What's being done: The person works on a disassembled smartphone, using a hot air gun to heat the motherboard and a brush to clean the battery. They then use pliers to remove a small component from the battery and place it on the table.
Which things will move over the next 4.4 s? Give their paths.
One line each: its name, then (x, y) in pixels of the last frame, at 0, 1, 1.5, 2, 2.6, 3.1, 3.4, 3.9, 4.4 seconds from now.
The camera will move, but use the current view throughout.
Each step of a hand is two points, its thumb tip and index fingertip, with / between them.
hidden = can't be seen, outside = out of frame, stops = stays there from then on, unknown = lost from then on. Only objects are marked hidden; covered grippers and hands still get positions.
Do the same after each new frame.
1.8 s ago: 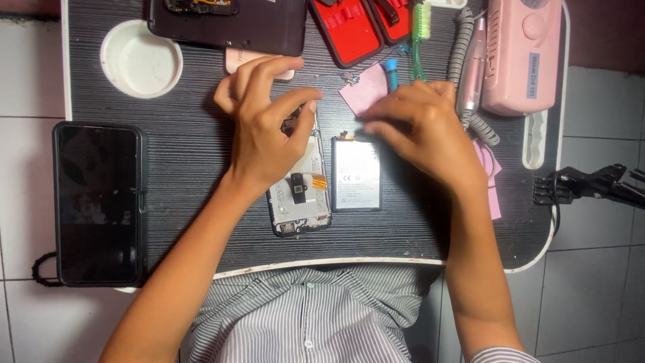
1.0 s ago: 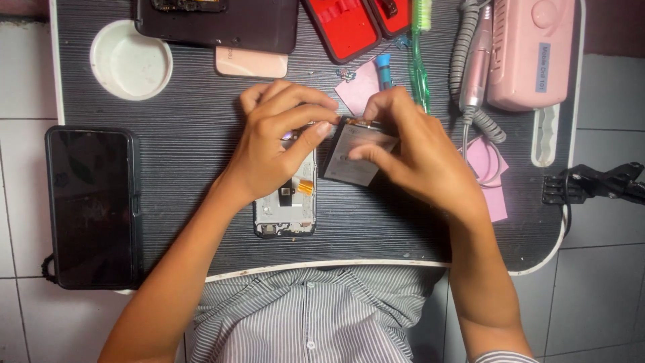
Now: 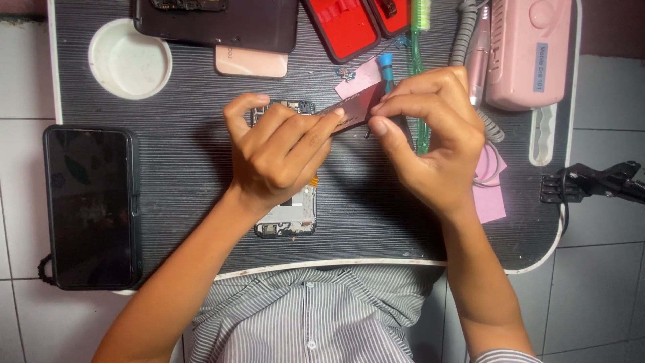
flat phone battery with grey label: (353, 110) (349, 107) (289, 95) (236, 56) (307, 158) (304, 167) (319, 174) (390, 204) (358, 198)
metal cutting pliers: hidden hidden (457, 171) (457, 171) (438, 173) (529, 220) (465, 210) (458, 185) hidden
left hand: (324, 110)/(339, 113) (320, 110)/(335, 113) (281, 98)/(274, 89) (213, 55)/(254, 22) (299, 145)/(326, 69) (295, 147)/(336, 84) (328, 165)/(360, 111) (388, 226)/(410, 185) (363, 188)/(336, 157)
right hand: (376, 112)/(379, 112) (374, 112)/(377, 112) (497, 47)/(494, 51) (534, 141)/(522, 142) (453, 174)/(445, 162) (579, 197)/(574, 191) (480, 200)/(483, 145) (446, 188)/(459, 157) (444, 187)/(454, 168)

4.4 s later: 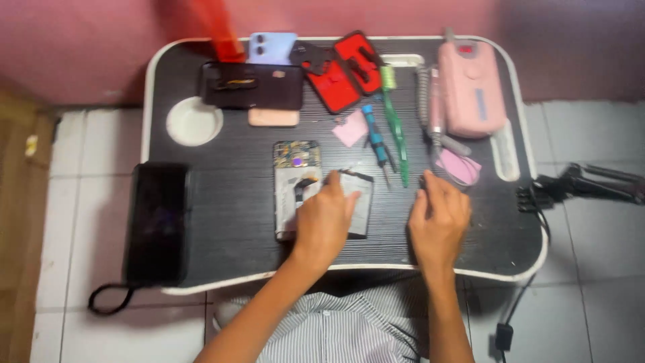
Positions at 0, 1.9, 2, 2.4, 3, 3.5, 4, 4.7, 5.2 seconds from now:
flat phone battery with grey label: (353, 204) (351, 192) (351, 192) (351, 192) (352, 183) (362, 184) (367, 194) (351, 192) (353, 191)
metal cutting pliers: hidden (432, 200) (432, 200) (432, 200) (432, 200) (437, 184) (485, 189) (397, 195) (394, 196)
silver glue tube: hidden hidden hidden (404, 143) (414, 130) (409, 135) stops
left hand: (357, 197)/(334, 175) (314, 298)/(314, 295) (315, 293)/(316, 288) (326, 260)/(331, 254) (361, 192)/(331, 145) (380, 190)/(348, 149) (373, 185)/(361, 162) (351, 194)/(350, 167) (349, 201)/(350, 168)

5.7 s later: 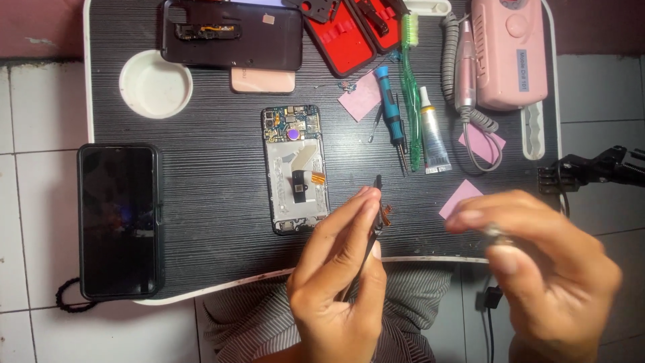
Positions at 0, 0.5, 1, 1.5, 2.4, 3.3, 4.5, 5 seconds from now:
flat phone battery with grey label: (371, 234) (377, 233) (380, 236) (383, 241) (387, 245) (382, 252) (409, 305) (381, 265)
metal cutting pliers: (498, 238) (433, 257) (433, 261) (438, 264) (436, 261) (470, 250) (493, 276) (432, 291)
left hand: (369, 239)/(375, 204) (369, 248)/(385, 213) (375, 250)/(390, 218) (376, 252)/(396, 223) (379, 250)/(397, 228) (384, 254)/(391, 222) (409, 296)/(388, 257) (389, 267)/(364, 261)
right hand: (498, 252)/(476, 226) (430, 253)/(449, 235) (430, 258)/(451, 239) (430, 265)/(455, 246) (425, 264)/(461, 250) (446, 255)/(478, 227) (470, 288)/(447, 248) (419, 289)/(448, 262)

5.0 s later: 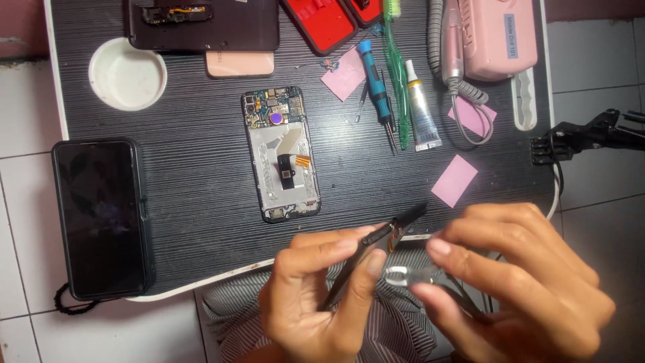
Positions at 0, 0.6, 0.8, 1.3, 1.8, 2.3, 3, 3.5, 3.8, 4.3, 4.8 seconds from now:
flat phone battery with grey label: (371, 252) (371, 242) (389, 274) (404, 287) (393, 283) (395, 286) (392, 284) (380, 276) (375, 267) (411, 294) (390, 286)
metal cutting pliers: (423, 276) (419, 249) (478, 279) (516, 271) (444, 263) (447, 269) (446, 268) (429, 253) (424, 240) (493, 170) (438, 166)
left hand: (379, 254)/(352, 249) (379, 255)/(351, 247) (374, 261)/(347, 233) (397, 276)/(415, 271) (403, 298)/(440, 305) (420, 311)/(443, 307) (435, 316)/(445, 308) (399, 285)/(432, 284) (391, 275)/(425, 277) (395, 281)/(419, 286) (363, 263)/(358, 227)
right hand: (411, 274)/(439, 245) (403, 247)/(433, 222) (445, 310)/(448, 220) (493, 285)/(459, 241) (435, 273)/(450, 230) (437, 284)/(449, 236) (434, 285)/(444, 239) (408, 263)/(435, 237) (413, 249)/(430, 225) (457, 175)/(458, 156) (426, 173)/(426, 155)

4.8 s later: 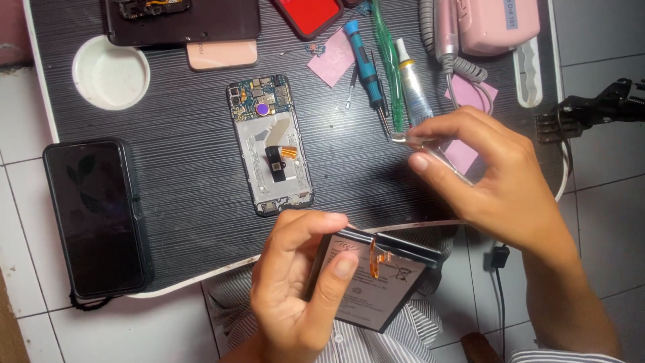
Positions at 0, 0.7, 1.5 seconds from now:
flat phone battery with grey label: (373, 280) (354, 259) (352, 264)
metal cutting pliers: (428, 151) (440, 210) (404, 211)
left hand: (345, 257)/(339, 220) (333, 239)/(324, 205) (338, 232)/(324, 218)
right hand: (416, 159)/(416, 140) (405, 198)/(409, 200) (374, 222)/(375, 217)

